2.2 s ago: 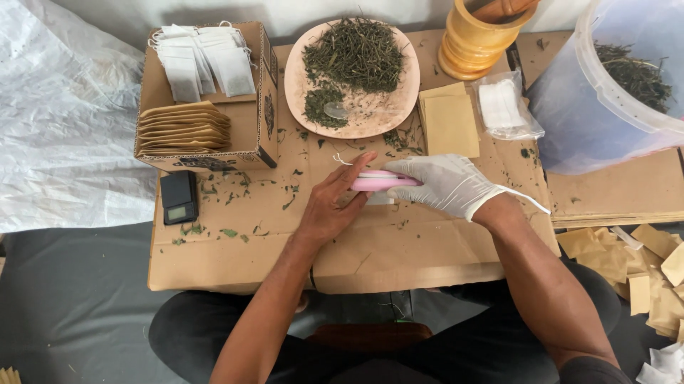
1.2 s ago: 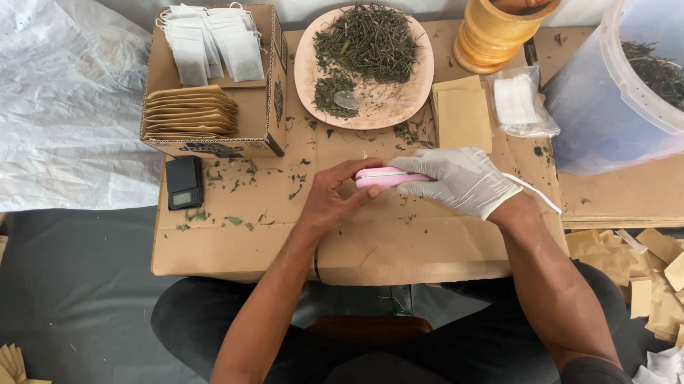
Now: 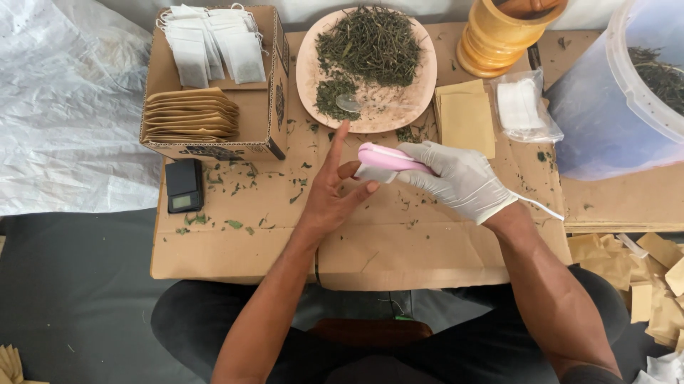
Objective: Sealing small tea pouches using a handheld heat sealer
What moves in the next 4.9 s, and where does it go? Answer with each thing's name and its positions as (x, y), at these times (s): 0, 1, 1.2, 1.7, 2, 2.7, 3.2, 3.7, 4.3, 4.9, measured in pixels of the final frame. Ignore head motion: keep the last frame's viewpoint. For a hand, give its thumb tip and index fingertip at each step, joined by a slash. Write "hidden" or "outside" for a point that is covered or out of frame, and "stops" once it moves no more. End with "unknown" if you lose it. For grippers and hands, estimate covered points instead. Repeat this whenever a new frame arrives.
pink handheld heat sealer: (395, 161) (398, 144) (404, 139) (401, 139) (401, 139) (400, 141) (400, 139) (401, 138) (412, 134) (409, 141)
white tea bag: (375, 173) (377, 163) (383, 155) (381, 156) (381, 155) (380, 156) (382, 157) (380, 156) (390, 152) (386, 158)
left hand: (376, 183)/(345, 121) (387, 164)/(386, 159) (396, 167)/(394, 149) (391, 158)/(389, 148) (393, 159)/(391, 147) (393, 155)/(388, 143) (385, 153)/(385, 149) (390, 155)/(383, 140) (385, 154)/(385, 140) (395, 166)/(394, 147)
right hand: (401, 177)/(396, 149) (402, 156)/(394, 148) (407, 149)/(399, 142) (405, 149)/(398, 141) (403, 150)/(398, 140) (403, 152)/(397, 141) (404, 149)/(397, 140) (405, 149)/(399, 140) (413, 145)/(410, 131) (407, 156)/(409, 132)

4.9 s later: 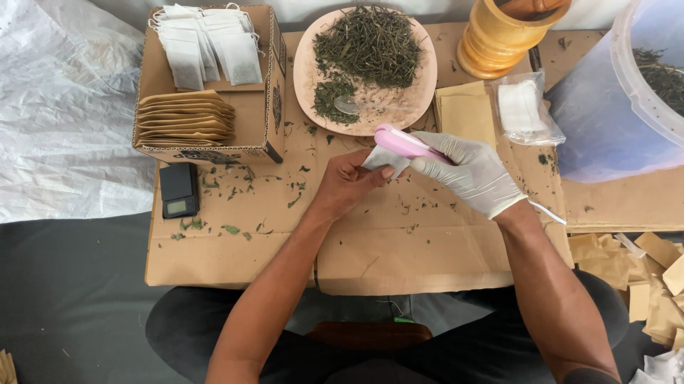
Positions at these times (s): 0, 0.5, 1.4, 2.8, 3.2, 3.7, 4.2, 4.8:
left hand: (395, 170)/(394, 152) (387, 169)/(387, 158) stops

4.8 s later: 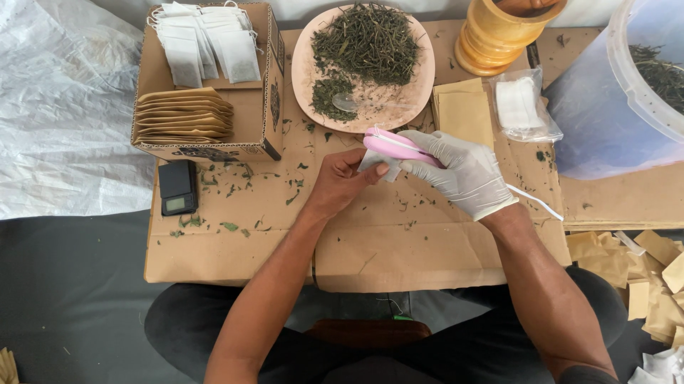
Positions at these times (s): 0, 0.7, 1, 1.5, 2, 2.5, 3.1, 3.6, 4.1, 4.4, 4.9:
pink handheld heat sealer: (402, 148) (402, 147) (403, 147) (405, 146) (404, 150) (402, 152) (399, 153) (415, 151) (397, 173) (396, 174) (409, 187)
white tea bag: (381, 165) (380, 164) (380, 163) (381, 161) (382, 163) (381, 165) (379, 167) (338, 127) stops
left hand: (383, 170)/(383, 159) (383, 169)/(383, 160) (385, 169)/(384, 161) (385, 170)/(384, 161) (384, 169)/(384, 159) (383, 168)/(383, 157) (380, 166)/(381, 158) (339, 133)/(342, 130) (329, 128)/(333, 130) stops
right hand: (401, 164)/(403, 135) (401, 163)/(403, 134) (403, 161)/(405, 133) (402, 160)/(405, 133) (403, 156)/(404, 134) (402, 158)/(403, 136) (398, 161)/(401, 135) (416, 167)/(418, 133) (393, 188)/(395, 156) (395, 192)/(396, 157) (414, 166)/(424, 139)

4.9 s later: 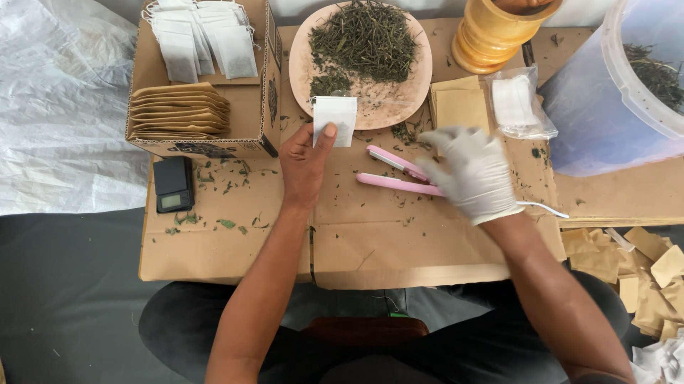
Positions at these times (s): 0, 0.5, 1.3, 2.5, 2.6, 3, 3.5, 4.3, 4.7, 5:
white tea bag: (335, 121) (333, 122) (334, 123) (341, 126) (346, 131) (367, 154) (379, 163) (380, 167) (383, 168) (483, 112)
brown paper pouch: (463, 113) (463, 113) (463, 119) (509, 57) (505, 53) (409, 146) (361, 192) (365, 193) (368, 194) (365, 175)
left hand: (333, 126)/(336, 127) (330, 131)/(332, 131) (333, 129)/(336, 129) (337, 136)/(342, 126) (342, 140)/(346, 126) (360, 165)/(366, 142) (373, 172)/(378, 159) (377, 176)/(383, 163) (374, 173)/(380, 159) (358, 158)/(372, 157)
right hand: (413, 163)/(423, 136) (461, 163)/(460, 124) (458, 151)/(456, 131) (558, 42)/(544, 33) (550, 39)/(543, 27) (439, 121)/(459, 65) (399, 147)/(404, 101) (389, 160)/(383, 126) (403, 156)/(392, 161) (472, 109)/(457, 109)

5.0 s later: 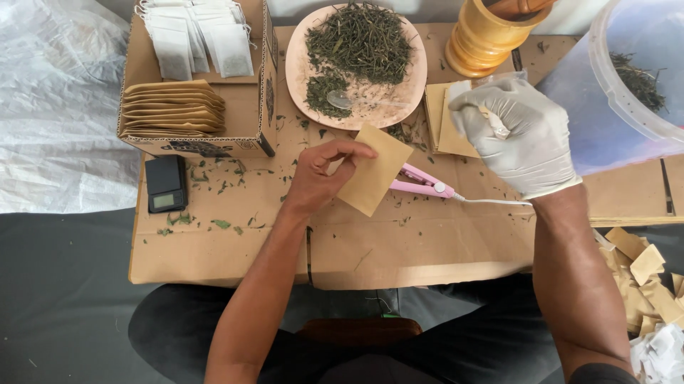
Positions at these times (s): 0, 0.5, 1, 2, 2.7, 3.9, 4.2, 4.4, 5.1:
white tea bag: (481, 111) (407, 146) (399, 162) hidden (414, 188) (409, 178) (408, 175) (436, 142) (415, 151)
brown paper pouch: (372, 171) (374, 173) (370, 163) (379, 165) (386, 174) (393, 188) (381, 177) (375, 172) (385, 180)
left hand: (356, 157)/(370, 156) (362, 161)/(375, 173) (396, 161)/(378, 160) (376, 167)/(371, 173) (410, 216)/(413, 130) (421, 212)/(421, 142) (401, 201)/(391, 139) (404, 194)/(375, 142) (417, 207)/(389, 142)
right hand: (470, 108)/(455, 109) (393, 161)/(396, 156) (392, 157)/(405, 162) (391, 170)/(394, 167) (402, 177)/(407, 184) (400, 184)/(398, 179) (401, 173)/(402, 149) (446, 140)/(449, 128) (427, 149)/(420, 137)

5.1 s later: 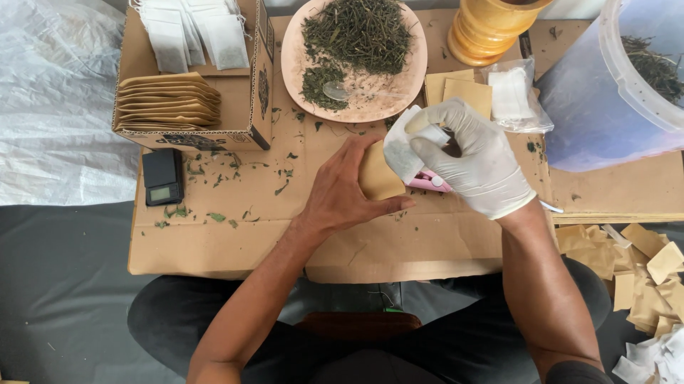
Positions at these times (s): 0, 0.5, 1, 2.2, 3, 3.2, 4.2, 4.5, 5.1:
white tea bag: (408, 144) (405, 139) (396, 135) (378, 145) hidden hidden hidden hidden hidden
brown paper pouch: (378, 174) (378, 172) (372, 165) (367, 155) (361, 148) (363, 144) (359, 132) (350, 138) (359, 142)
left hand: (411, 203)/(383, 135) (413, 200)/(380, 132) (408, 185)/(368, 125) (395, 165)/(367, 127) (375, 162)/(361, 122) (372, 158)/(354, 117) (318, 121)/(343, 114) (315, 122)/(336, 116) (336, 141)/(344, 156)
right hand: (421, 142)/(414, 130) (410, 139)/(402, 126) (391, 150)/(394, 134) (376, 161)/(370, 148) (364, 163)/(363, 152) (375, 156)/(378, 150) (367, 138)/(360, 124) (357, 153)/(346, 148) (365, 155)/(357, 138)

